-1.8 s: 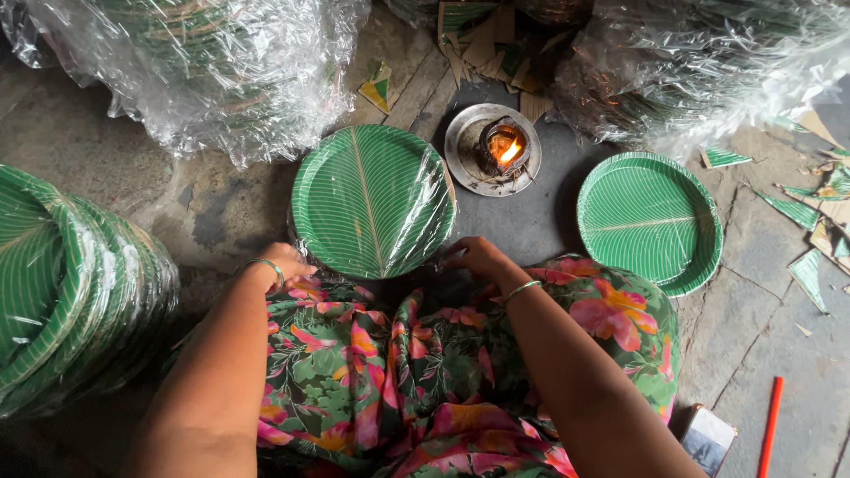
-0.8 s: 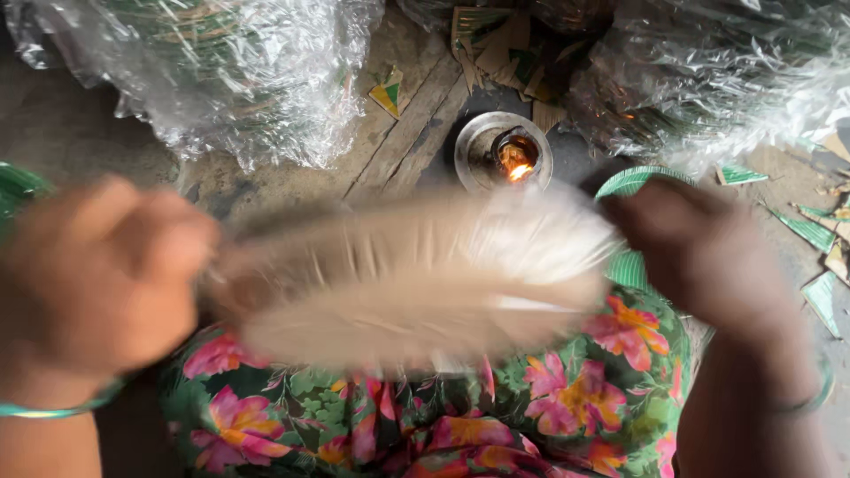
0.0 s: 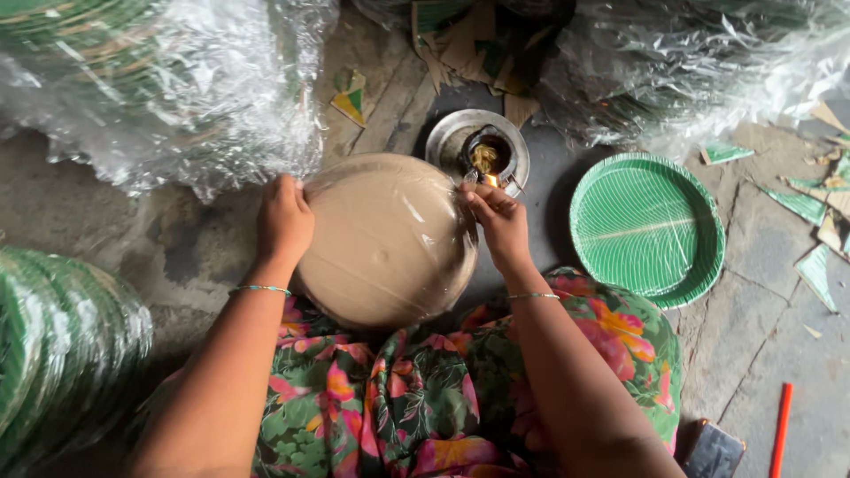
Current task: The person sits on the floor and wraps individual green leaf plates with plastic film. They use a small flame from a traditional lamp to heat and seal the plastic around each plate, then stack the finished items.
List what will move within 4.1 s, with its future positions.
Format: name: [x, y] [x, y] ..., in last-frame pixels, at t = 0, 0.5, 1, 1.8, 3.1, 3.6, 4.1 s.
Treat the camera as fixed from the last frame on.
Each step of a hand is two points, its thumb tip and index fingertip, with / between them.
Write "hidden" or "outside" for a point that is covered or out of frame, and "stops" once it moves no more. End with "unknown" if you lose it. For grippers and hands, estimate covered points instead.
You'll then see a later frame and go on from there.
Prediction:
plastic-wrapped pack of green leaf plates: [385, 242] [409, 240] [377, 287] [405, 244] outside stops
left hand: [302, 179]/[299, 178] [326, 186]/[322, 190] [378, 212]/[374, 210] [349, 231]/[321, 223] [59, 126]/outside outside unknown
right hand: [467, 193]/[464, 193] [479, 192]/[494, 194] [415, 227]/[411, 217] [483, 191]/[483, 200] [475, 228]/[471, 223] [483, 228]/[477, 224] [439, 210]/[438, 166]

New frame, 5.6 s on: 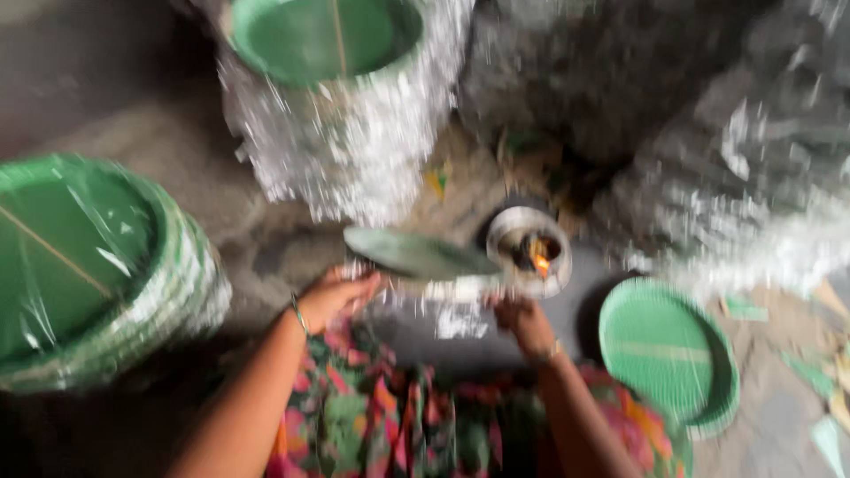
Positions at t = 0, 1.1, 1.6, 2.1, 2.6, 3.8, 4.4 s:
plastic-wrapped pack of green leaf plates: [425, 259] [416, 314] [447, 327] [425, 312] [435, 346] [434, 342] [439, 339]
left hand: [378, 279]/[383, 286] [393, 213]/[389, 211] [448, 237]/[439, 237] [407, 223]/[405, 221] [391, 290]/[390, 288] [392, 285]/[392, 282] [401, 282]/[399, 281]
right hand: [494, 301]/[488, 308] [508, 277]/[514, 275] [527, 289]/[532, 289] [487, 305]/[489, 285] [566, 269]/[568, 268] [576, 274]/[567, 264] [585, 283]/[576, 276]

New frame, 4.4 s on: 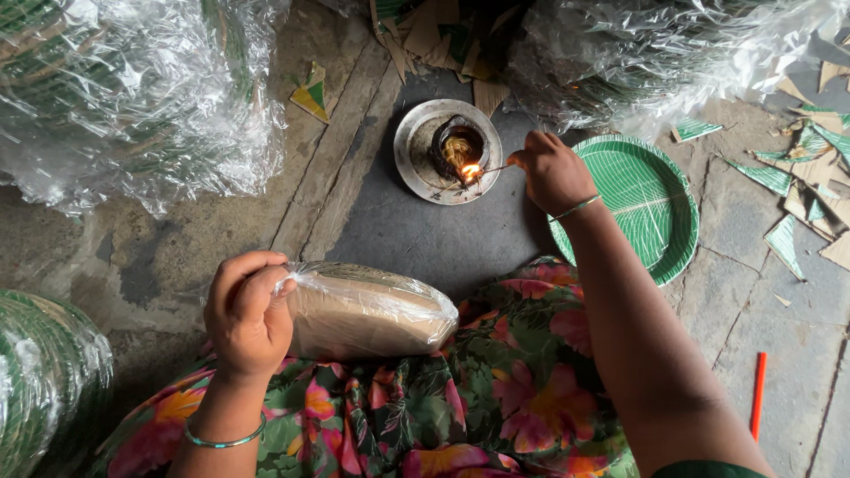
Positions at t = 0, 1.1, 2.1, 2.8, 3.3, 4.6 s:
plastic-wrapped pack of green leaf plates: [365, 311] [373, 311] [360, 326] [385, 254] [366, 256] [340, 229]
left hand: [287, 270]/[284, 270] [304, 276]/[291, 274] [320, 261]/[316, 264] [332, 273]/[299, 242] [303, 252]/[267, 230] [301, 310]/[280, 292]
right hand: [522, 165]/[511, 160] [532, 162]/[529, 151] [344, 295]/[334, 266] [476, 182]/[473, 186] [458, 191]/[454, 193] [429, 268]/[427, 261]

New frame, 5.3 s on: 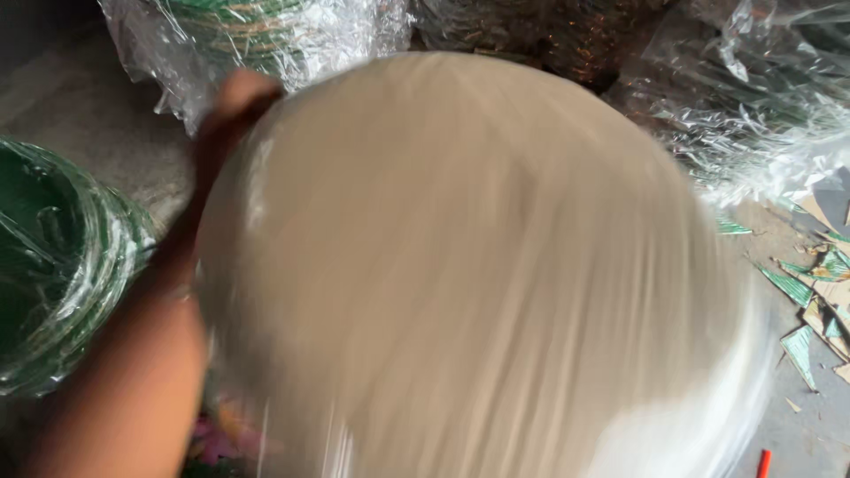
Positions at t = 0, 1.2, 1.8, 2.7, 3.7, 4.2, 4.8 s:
plastic-wrapped pack of green leaf plates: [478, 279] [419, 257] [413, 279] [412, 247] outside stops
plastic-wrapped pack of green leaf plates: hidden hidden hidden hidden outside [301, 57] [364, 213]
left hand: [279, 107]/[279, 101] [362, 188]/[357, 191] [441, 204]/[433, 202] [371, 222]/[353, 187] [204, 116]/[130, 48] unknown
right hand: [586, 162]/[585, 155] [502, 229]/[511, 224] [448, 226]/[446, 219] [498, 238]/[501, 235] [485, 252]/[479, 253] [498, 259]/[493, 257] [508, 193]/[488, 174]

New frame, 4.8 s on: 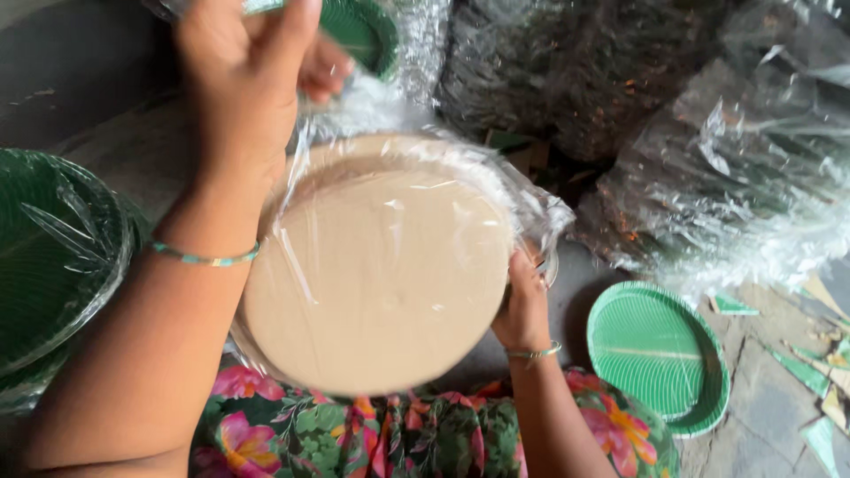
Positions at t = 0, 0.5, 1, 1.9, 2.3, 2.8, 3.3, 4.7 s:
plastic-wrapped pack of green leaf plates: [379, 266] [401, 280] [403, 288] [481, 146] [406, 315] [439, 330] [417, 321] [426, 324]
left hand: [312, 9]/[309, 7] [283, 333]/[261, 295] [363, 331]/[343, 333] [344, 195]/[339, 186] [370, 226]/[366, 223] [434, 241]/[428, 239] [395, 232]/[397, 228] [379, 310]/[367, 295]
right hand: [512, 256]/[495, 238] [478, 363]/[475, 361] [441, 358]/[444, 360] [493, 256]/[484, 268] [487, 284]/[498, 280] [519, 294]/[528, 294] [481, 315]/[482, 300] [517, 283]/[512, 288]

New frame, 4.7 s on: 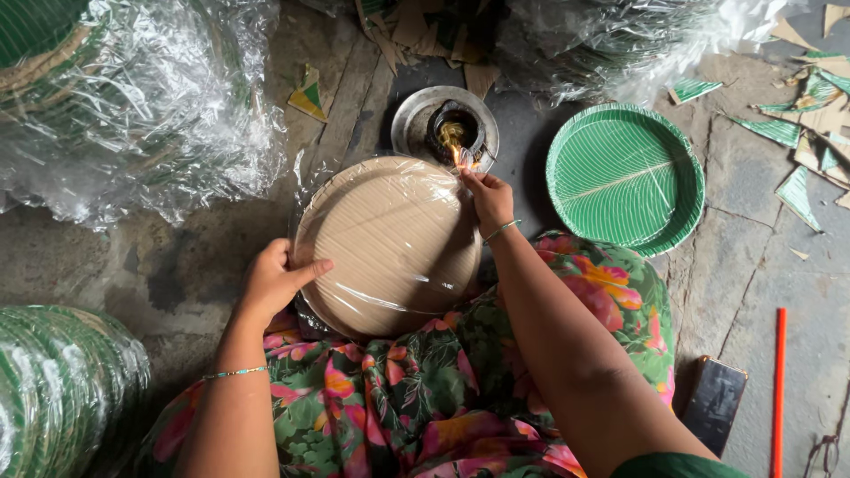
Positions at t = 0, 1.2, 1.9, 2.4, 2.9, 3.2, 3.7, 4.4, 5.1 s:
plastic-wrapped pack of green leaf plates: [388, 248] [327, 222] [355, 316] [344, 227] [400, 243] [393, 247] [368, 263] [404, 244] [107, 282]
left hand: [329, 262]/[311, 251] [286, 290]/[251, 244] [107, 271]/[108, 281] [219, 183]/[217, 186] [320, 181]/[313, 191] [307, 193]/[301, 203] [295, 196]/[300, 192] [326, 237]/[326, 248] [179, 369]/[174, 355]
right hand: [462, 164]/[460, 171] [409, 249]/[414, 229] [553, 193]/[517, 164] [449, 174]/[448, 170] [467, 170]/[479, 165] [457, 168]/[473, 163] [410, 219]/[397, 208] [463, 164]/[461, 172] [448, 187]/[439, 172]

